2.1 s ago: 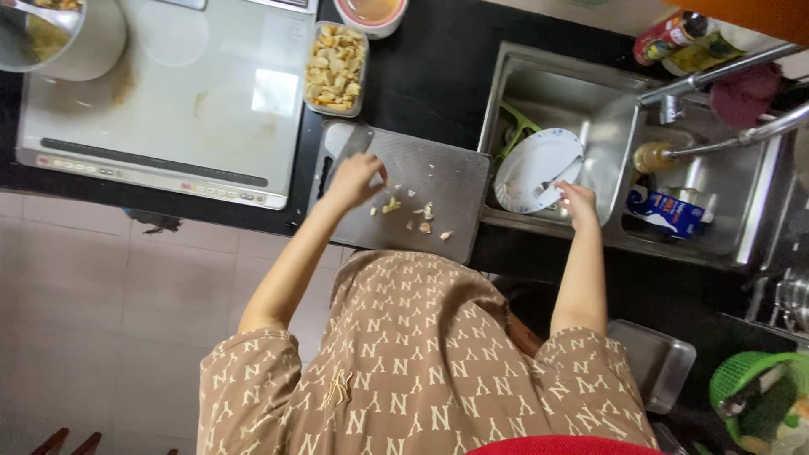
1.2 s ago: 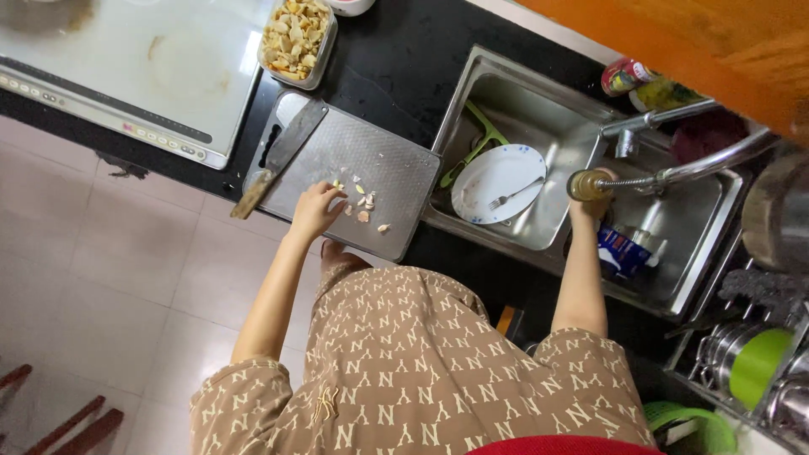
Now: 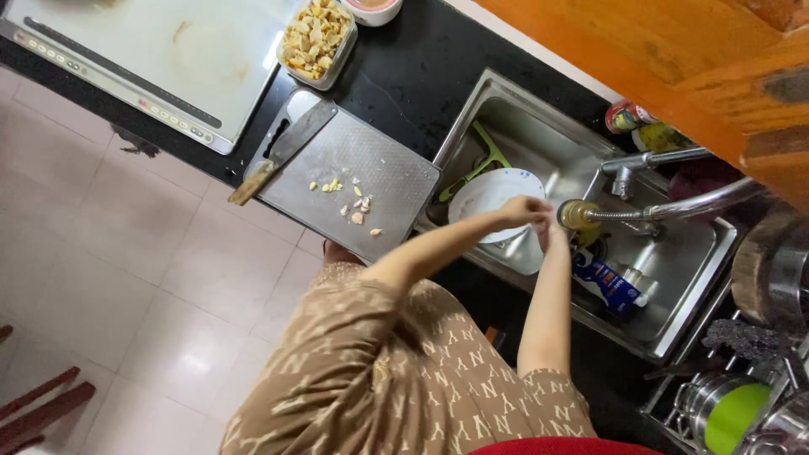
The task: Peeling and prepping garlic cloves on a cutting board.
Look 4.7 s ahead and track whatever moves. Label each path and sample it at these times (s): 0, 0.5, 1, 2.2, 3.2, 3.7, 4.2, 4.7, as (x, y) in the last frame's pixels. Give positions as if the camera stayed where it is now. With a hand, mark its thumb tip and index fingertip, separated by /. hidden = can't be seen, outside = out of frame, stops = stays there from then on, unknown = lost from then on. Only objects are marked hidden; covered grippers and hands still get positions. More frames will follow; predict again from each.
wooden-handled kitchen knife: (284, 150) (284, 150) (284, 150) (288, 125) (289, 130) (293, 130) (291, 161) (295, 163)
garlic clove: hidden hidden hidden hidden (351, 181) (347, 186) (337, 165) (330, 144)
chrome faucet handle: (622, 183) (627, 182) (593, 151) stops
left hand: (543, 218)/(545, 211) (488, 222)/(490, 225) (426, 216)/(439, 209) (240, 159)/(240, 152) (249, 177)/(242, 157) (270, 176)/(258, 165) (265, 198)/(259, 202) (262, 195)/(250, 189)
right hand: (548, 199)/(538, 205) (622, 187)/(620, 187) (475, 198)/(470, 192) (349, 147)/(351, 147) (467, 190)/(469, 189) (345, 188)/(349, 179) (332, 164)/(337, 164) (322, 146)/(334, 150)

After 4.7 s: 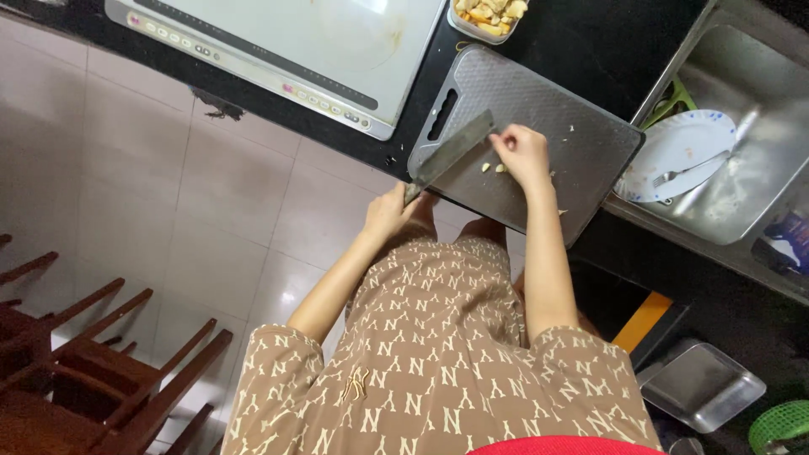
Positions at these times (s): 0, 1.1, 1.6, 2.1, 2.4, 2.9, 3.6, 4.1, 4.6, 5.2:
wooden-handled kitchen knife: (445, 157) (452, 144) (450, 133) (437, 125) (470, 118) (470, 144) stops
garlic clove: (493, 135) hidden (480, 114) (481, 129) (491, 147) (514, 183) (555, 191) (567, 200) stops
left hand: (420, 198)/(404, 190) (431, 190)/(418, 181) (429, 180)/(433, 187) (421, 173)/(410, 157) (437, 164)/(430, 147) (505, 192)/(505, 183) (545, 200)/(547, 191) (557, 206)/(554, 203) (560, 213)/(553, 208) (562, 211)/(560, 200)
right hand: (489, 140)/(503, 145) (540, 127)/(542, 139) (502, 131)/(509, 120) (476, 128)/(482, 125) (497, 149)/(496, 142) (514, 189)/(520, 173) (556, 199)/(563, 182) (571, 205)/(571, 192) (569, 210)/(568, 198) (568, 213)/(582, 188)

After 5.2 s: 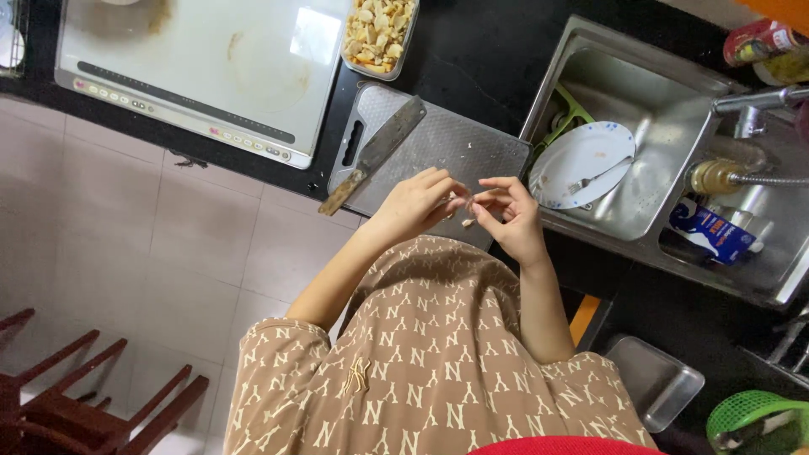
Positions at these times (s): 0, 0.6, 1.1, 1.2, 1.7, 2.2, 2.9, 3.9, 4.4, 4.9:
garlic clove: (465, 198) (468, 207) (465, 195) (465, 193) (459, 180) (445, 186) (456, 189) (457, 192) (451, 190) (430, 155)
left hand: (461, 205)/(457, 195) (465, 206)/(462, 206) (461, 194)/(458, 197) (462, 195)/(460, 199) (440, 181)/(445, 184) (433, 177)/(438, 181) (450, 196)/(450, 183) (450, 202)/(449, 190) (446, 198)/(445, 191) (409, 170)/(404, 168)
right hand: (475, 209)/(483, 184) (474, 211)/(484, 196) (469, 204)/(474, 192) (470, 203)/(474, 191) (468, 191)/(471, 180) (448, 200)/(449, 177) (460, 195)/(458, 173) (465, 197)/(463, 183) (460, 194)/(458, 186) (435, 177)/(427, 164)

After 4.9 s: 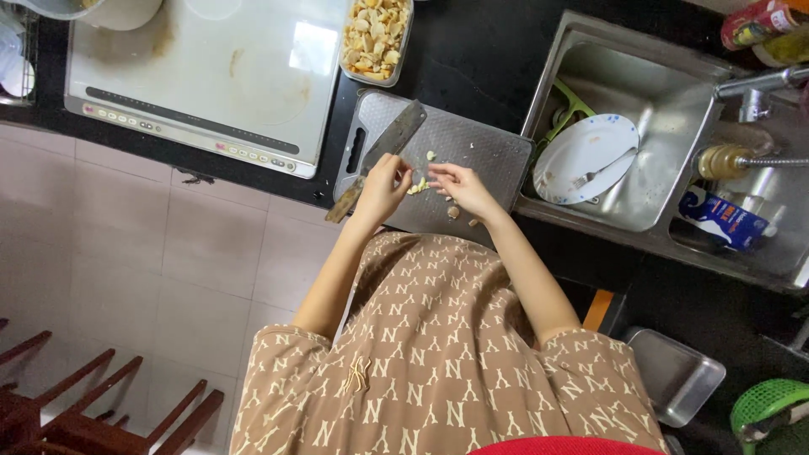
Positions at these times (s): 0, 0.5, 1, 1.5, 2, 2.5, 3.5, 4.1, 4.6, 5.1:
wooden-handled kitchen knife: (379, 154) (379, 154) (379, 154) (379, 154) (379, 154) (379, 154) (373, 186) (382, 204) (386, 206) (379, 183)
garlic clove: hidden (459, 195) (459, 195) (459, 195) (459, 195) (459, 195) (433, 166) hidden hidden (428, 177)
left hand: (411, 172)/(406, 170) (450, 187)/(454, 171) (444, 176)/(449, 165) (447, 172)/(446, 171) (448, 188)/(453, 181) (396, 175)/(398, 159) (366, 226)/(364, 226) (373, 235)/(356, 231) (374, 241)/(360, 233) (371, 220)/(355, 216)
right hand: (438, 178)/(429, 165) (491, 175)/(489, 168) (576, 184)/(586, 171) (509, 178)/(512, 165) (547, 176)/(551, 167) (475, 195)/(476, 189) (434, 162)/(437, 158) (489, 157)/(479, 186) (447, 139)/(447, 166) (424, 181)/(429, 177)

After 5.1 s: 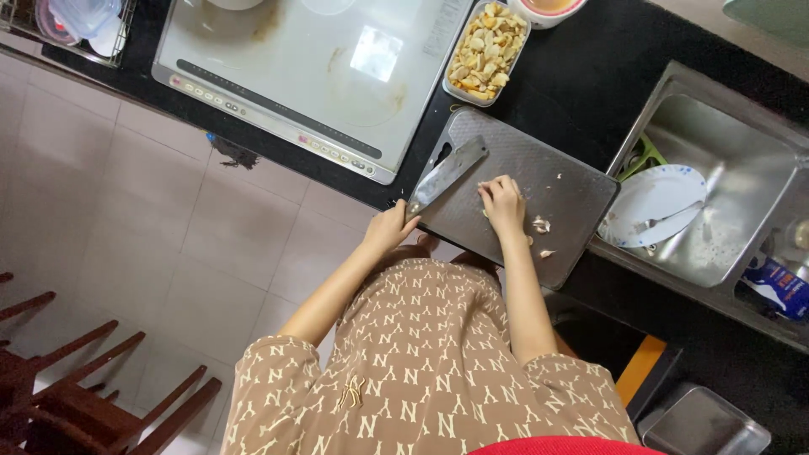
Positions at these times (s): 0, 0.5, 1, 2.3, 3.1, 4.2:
wooden-handled kitchen knife: (436, 183) (457, 197) (447, 198) stops
garlic clove: (482, 186) (504, 196) (522, 218) (531, 207) (544, 212) (534, 214)
left hand: (419, 219)/(403, 213) (433, 219)/(423, 202) (517, 222)/(515, 213) (534, 210)/(528, 204) (541, 205)/(539, 201) (542, 216)/(537, 211)
right hand: (479, 189)/(484, 185) (507, 196)/(516, 194) (520, 223)/(529, 222) (535, 219)/(540, 207) (558, 218)/(555, 207) (542, 224)/(546, 215)

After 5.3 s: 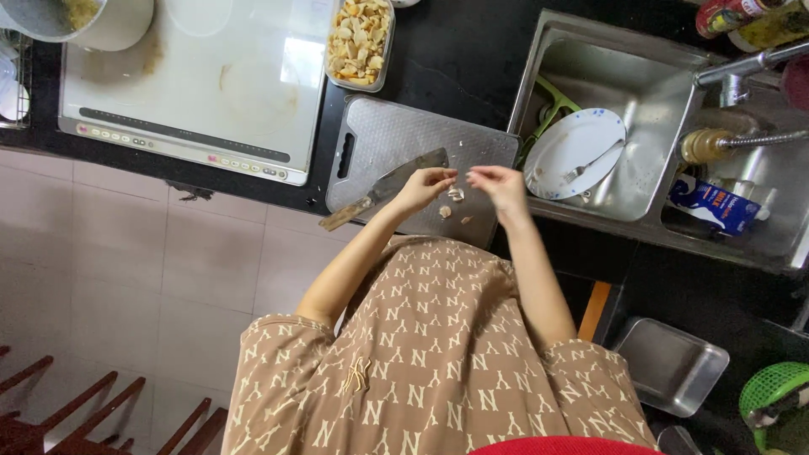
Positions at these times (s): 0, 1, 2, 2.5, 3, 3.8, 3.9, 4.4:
wooden-handled kitchen knife: (384, 188) (384, 188) (384, 188) (380, 187) (360, 179) (378, 202) (377, 201) (381, 208)
garlic clove: (454, 177) (463, 183) (470, 198) (399, 211) stops
garlic clove: (465, 220) (465, 220) (465, 220) (465, 220) (444, 159) (425, 173) hidden hidden
left hand: (451, 181)/(452, 175) (457, 183)/(464, 185) (462, 201)/(461, 196) (375, 214)/(369, 195) (369, 218)/(361, 213) (381, 234)/(368, 224) stops
right hand: (474, 175)/(473, 168) (460, 189)/(460, 176) (484, 190)/(485, 183) (483, 172)/(486, 171) (448, 156)/(454, 150) (433, 171)/(435, 168) (448, 163)/(453, 168) (403, 156)/(412, 171)

